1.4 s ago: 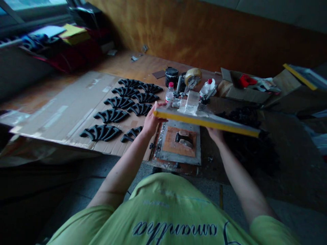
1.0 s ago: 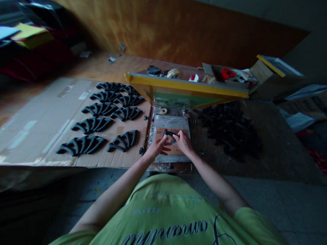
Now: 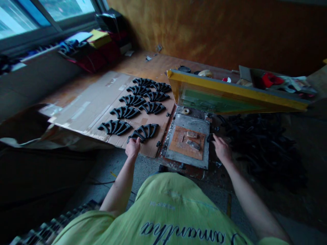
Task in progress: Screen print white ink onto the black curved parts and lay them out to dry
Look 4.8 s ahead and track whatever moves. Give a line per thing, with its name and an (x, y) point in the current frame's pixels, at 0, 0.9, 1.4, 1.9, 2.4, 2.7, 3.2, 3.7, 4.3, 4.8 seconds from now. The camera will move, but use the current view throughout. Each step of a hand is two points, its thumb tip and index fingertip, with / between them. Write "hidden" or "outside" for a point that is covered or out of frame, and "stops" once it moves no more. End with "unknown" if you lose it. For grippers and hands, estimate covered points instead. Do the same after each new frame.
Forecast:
yellow-edged printing screen: (225, 95) (225, 95) (225, 95) (212, 109) (189, 138) (189, 137) (189, 138) (199, 126) (217, 95) (217, 95)
small squeegee: (204, 98) (204, 98) (204, 98) (204, 98) (194, 123) (191, 140) (190, 144) (203, 105) hidden hidden
fanned bunch of black curved parts: (147, 132) (153, 123) (149, 119) stops
black curved part: hidden (139, 123) (135, 118) stops
black curved part: (211, 138) (184, 136) (185, 135) (191, 140) (191, 140) (191, 140) (191, 140) (191, 140) (182, 138) (154, 135)
right hand: (214, 141)/(213, 136) (191, 139)/(185, 136) (183, 142)/(184, 132) (213, 137)/(210, 134) (193, 128)/(194, 122) (193, 142)/(190, 144) (188, 145)/(187, 146) (230, 117)/(229, 116) (185, 145)/(185, 145) (239, 138)/(242, 135)

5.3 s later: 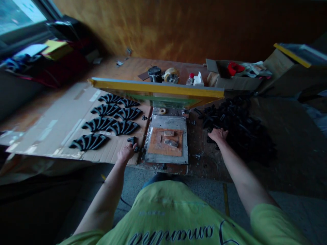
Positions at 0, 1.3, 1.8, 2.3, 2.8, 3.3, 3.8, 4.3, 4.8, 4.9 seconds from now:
yellow-edged printing screen: (163, 94) (163, 94) (160, 104) (162, 137) (161, 137) (161, 137) (156, 114) (157, 95) stops
small squeegee: hidden hidden hidden (158, 124) (155, 146) (152, 136) (158, 98) hidden hidden hidden
black curved part: (133, 142) hidden hidden (123, 144) stops
black curved part: (217, 131) (166, 137) (164, 139) hidden hidden hidden (169, 139) (152, 143) (126, 143) hidden
black curved part: hidden hidden hidden hidden hidden hidden hidden hidden (204, 139) (194, 141)
left hand: (136, 144)/(132, 148) (132, 117)/(135, 122) (117, 99)/(131, 109) (146, 140)/(145, 134) (146, 140)/(146, 136) (145, 139)/(146, 135) (122, 105)/(134, 107) (153, 141)/(157, 145) (130, 143)/(129, 146) unknown
right hand: (209, 133)/(213, 133) (165, 136)/(163, 133) (164, 143)/(162, 137) (169, 126)/(169, 119) (169, 145)/(168, 147) (164, 139)/(161, 136) (184, 124)/(186, 124) (158, 143)/(160, 145) (205, 147)/(205, 144) (194, 140)/(198, 138)

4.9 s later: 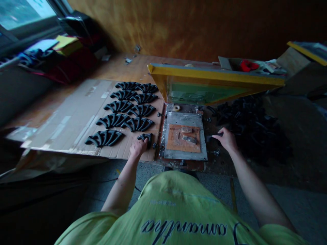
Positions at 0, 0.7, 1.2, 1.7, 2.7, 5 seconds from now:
yellow-edged printing screen: (207, 85) (207, 85) (204, 92) (183, 134) stops
black curved part: (215, 137) (137, 141) stops
right hand: (212, 136)/(216, 135) (203, 128)/(199, 125) (218, 112)/(216, 111) (186, 122)/(186, 116) (187, 118)/(186, 107) (197, 116)/(198, 106)

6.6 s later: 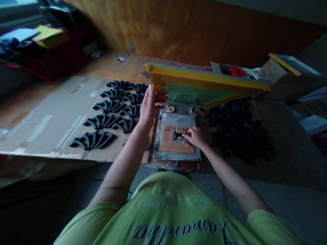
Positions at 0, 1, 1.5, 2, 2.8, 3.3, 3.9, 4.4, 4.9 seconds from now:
yellow-edged printing screen: (199, 84) (208, 87) (203, 86) (179, 134) (179, 133) (184, 129) (101, 90) stops
small squeegee: (181, 118) (181, 118) (181, 118) (181, 118) (180, 140) (174, 85) stops
black curved part: (180, 135) (146, 141) (124, 145) stops
black curved part: hidden (211, 134) (177, 137) hidden hidden hidden (165, 138) (111, 155) (114, 149)
right hand: (185, 133)/(189, 134) (206, 133)/(209, 132) (181, 136)/(177, 136) (194, 117)/(196, 108) (180, 140)/(178, 141) (200, 104)/(201, 100) (171, 141)/(173, 143) (221, 147)/(222, 143) unknown

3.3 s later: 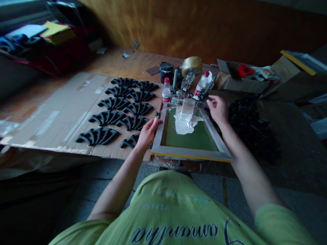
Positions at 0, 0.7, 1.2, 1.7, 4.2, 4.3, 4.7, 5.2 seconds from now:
yellow-edged printing screen: (188, 129) (142, 95) stops
folded cardboard sheet: (89, 114) (89, 114) (89, 114) (89, 114) (37, 111) (35, 109) (2, 111) outside
black curved part: hidden (170, 139) (115, 153) (118, 147) outside stops
black curved part: hidden hidden (225, 143) hidden (173, 134) (173, 134) (173, 134) hidden
left hand: (157, 120)/(162, 120) (173, 138)/(175, 144) (123, 147)/(127, 154) (133, 147)/(127, 147) (13, 137)/(9, 137) (9, 138)/(5, 138) outside outside
right hand: (205, 103)/(206, 100) (174, 141)/(176, 142) (225, 148)/(226, 144) unknown

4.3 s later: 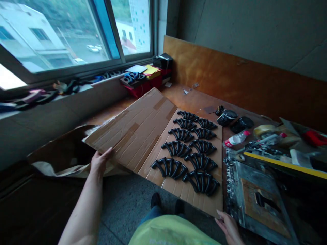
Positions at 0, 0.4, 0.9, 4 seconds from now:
folded cardboard sheet: (158, 141) (147, 141) (140, 139) (169, 145)
left hand: (113, 149)/(108, 147) (94, 159)/(85, 160) (127, 174)/(120, 183) (160, 179)/(158, 179)
right hand: (217, 210)/(221, 213) (208, 191)/(211, 193) (199, 143)/(201, 142) (207, 147)/(211, 143)

